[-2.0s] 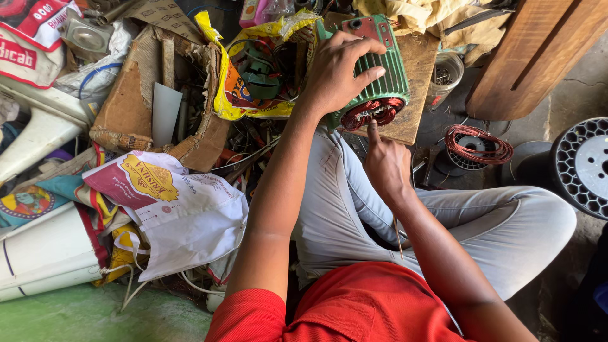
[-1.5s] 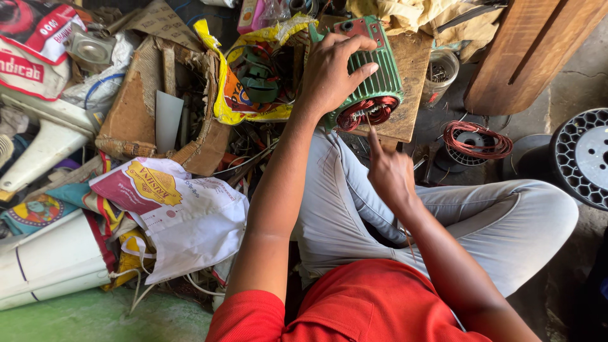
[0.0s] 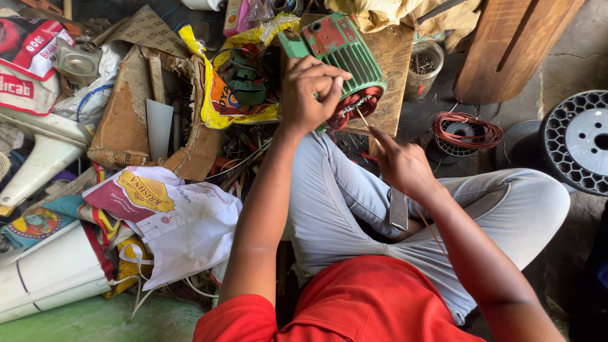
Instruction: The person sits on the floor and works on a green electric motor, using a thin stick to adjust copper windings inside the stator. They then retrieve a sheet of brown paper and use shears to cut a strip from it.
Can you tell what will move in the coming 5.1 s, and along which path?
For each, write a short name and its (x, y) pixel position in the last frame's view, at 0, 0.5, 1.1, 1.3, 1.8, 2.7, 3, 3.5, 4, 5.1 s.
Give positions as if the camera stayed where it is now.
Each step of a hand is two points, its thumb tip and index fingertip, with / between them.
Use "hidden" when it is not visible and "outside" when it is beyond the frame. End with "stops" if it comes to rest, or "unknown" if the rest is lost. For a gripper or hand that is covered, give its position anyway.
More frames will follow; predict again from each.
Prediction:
thin wooden stick: (404, 182) (384, 185) (380, 182) (380, 180) (383, 182) (438, 204) (434, 230) (422, 232) (374, 187) (367, 175)
left hand: (338, 78)/(317, 103) (333, 83)/(308, 105) (330, 77)/(308, 103) (331, 81)/(308, 104) (331, 80)/(307, 104) (403, 107)/(394, 88) (310, 81)/(304, 50) (327, 108)/(286, 72) (340, 132)/(330, 115) (341, 130)/(333, 109)
right hand: (381, 150)/(374, 127) (361, 147)/(357, 121) (358, 140)/(352, 111) (361, 139)/(353, 109) (360, 134)/(357, 124) (432, 159)/(430, 138) (414, 183)/(413, 162) (396, 197)/(392, 177) (346, 138)/(343, 114) (332, 115)/(334, 112)

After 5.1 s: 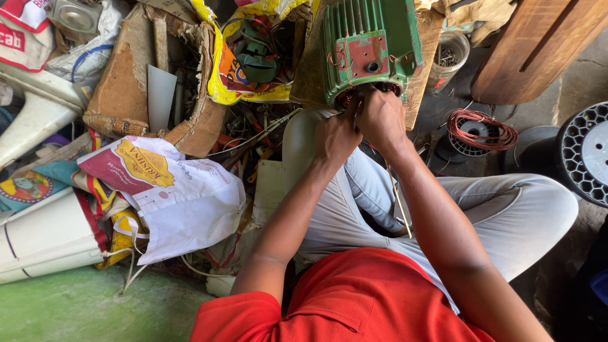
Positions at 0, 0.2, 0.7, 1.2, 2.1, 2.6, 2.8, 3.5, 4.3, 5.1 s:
thin wooden stick: (388, 166) (386, 167) (391, 170) (392, 177) (389, 171) (391, 179) (389, 175) (391, 183) (386, 185) (384, 182)
left hand: (363, 116)/(357, 93) (364, 119)/(359, 94) (361, 116)/(357, 94) (363, 116)/(355, 91) (362, 128)/(354, 91) (358, 128)/(353, 93) (360, 130)/(352, 93) (356, 123)/(352, 96) (354, 126)/(354, 95) (330, 109)/(314, 91)
right hand: (358, 99)/(360, 96) (360, 97)/(359, 87) (361, 104)/(357, 88) (366, 118)/(361, 90) (366, 113)/(360, 90) (364, 116)/(358, 92) (364, 113)/(358, 91) (359, 121)/(354, 96) (358, 110)/(355, 98) (362, 116)/(357, 92)

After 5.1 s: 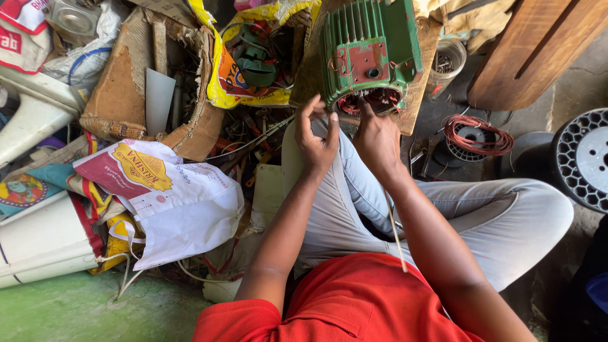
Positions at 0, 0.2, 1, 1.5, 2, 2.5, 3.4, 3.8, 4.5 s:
thin wooden stick: (385, 188) (380, 187) (386, 186) (367, 181) (374, 182) (372, 179) (379, 186) (388, 198) (416, 194)
left hand: (333, 115)/(318, 97) (338, 114)/(321, 93) (334, 114)/(325, 95) (332, 115)/(324, 94) (330, 115)/(325, 95) (331, 115)/(325, 95) (335, 116)/(327, 100) (298, 55)/(298, 34) (300, 40)/(311, 38)
right hand: (364, 122)/(360, 99) (364, 120)/(361, 99) (363, 114)/(358, 100) (358, 117)/(357, 104) (356, 115)/(354, 96) (361, 125)/(361, 104) (364, 135)/(361, 116) (368, 142)/(369, 125) (387, 138)/(388, 118)

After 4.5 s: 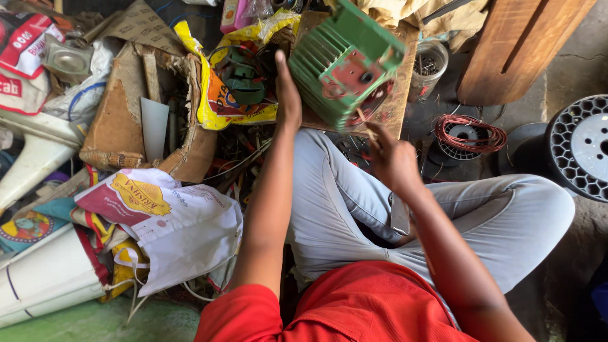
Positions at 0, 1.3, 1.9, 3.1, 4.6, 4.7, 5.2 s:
green electric motor: (346, 68) (332, 79) stops
thin wooden stick: (404, 195) (430, 236) (431, 237) (409, 254) (400, 250) stops
left hand: (279, 57)/(291, 54) (348, 124)/(340, 123) (344, 124)/(341, 126) (343, 118)/(339, 120) (379, 204)/(370, 212) (381, 205)/(373, 211) (367, 204)/(375, 212)
right hand: (371, 142)/(370, 123) (402, 188)/(402, 166) (406, 193)/(406, 171) (370, 223)/(374, 196) (412, 172)/(408, 171) (418, 172)/(411, 172) (388, 186)/(380, 186)

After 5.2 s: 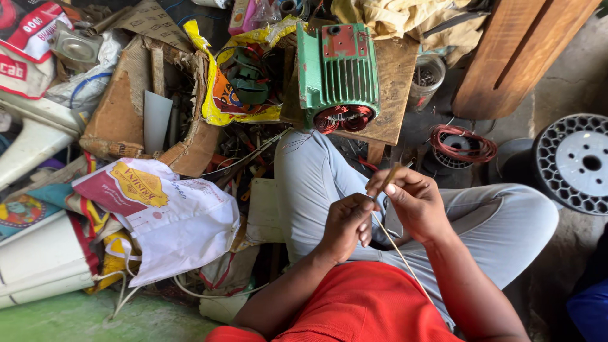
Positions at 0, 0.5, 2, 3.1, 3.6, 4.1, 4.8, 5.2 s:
thin wooden stick: (398, 251) (397, 246) (399, 247) (395, 237) (392, 237) (396, 240) (403, 252) (402, 252)
left hand: (367, 204)/(375, 211) (367, 191)/(370, 176) (369, 196)/(371, 188) (355, 185)/(363, 177) (332, 173)/(337, 171) (291, 166)/(295, 156) (358, 197)/(353, 178) (364, 195)/(359, 173)
right hand: (389, 186)/(380, 185) (375, 197)/(377, 187) (373, 197)/(376, 197) (367, 192)/(368, 187) (360, 200)/(362, 196) (389, 204)/(391, 199) (392, 199)/(397, 191) (378, 201)/(382, 191)

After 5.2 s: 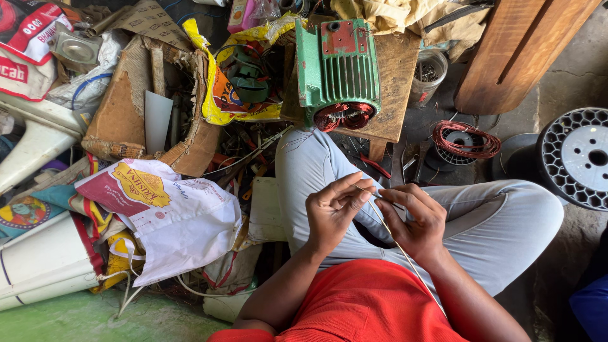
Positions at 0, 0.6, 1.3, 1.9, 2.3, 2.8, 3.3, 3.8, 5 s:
left hand: (366, 196)/(362, 173) (369, 198)/(365, 172) (365, 196)/(364, 171) (361, 194)/(360, 171) (360, 197)/(358, 171) (368, 200)/(359, 165) (368, 197)/(359, 169) (363, 195)/(364, 178) (366, 209)/(368, 197)
right hand: (380, 201)/(384, 192) (381, 201)/(387, 196) (380, 204)/(381, 197) (375, 206)/(377, 198) (375, 206)/(377, 201) (373, 202)/(380, 198) (376, 203)/(379, 197) (378, 206)/(372, 195) (375, 207)/(373, 208)

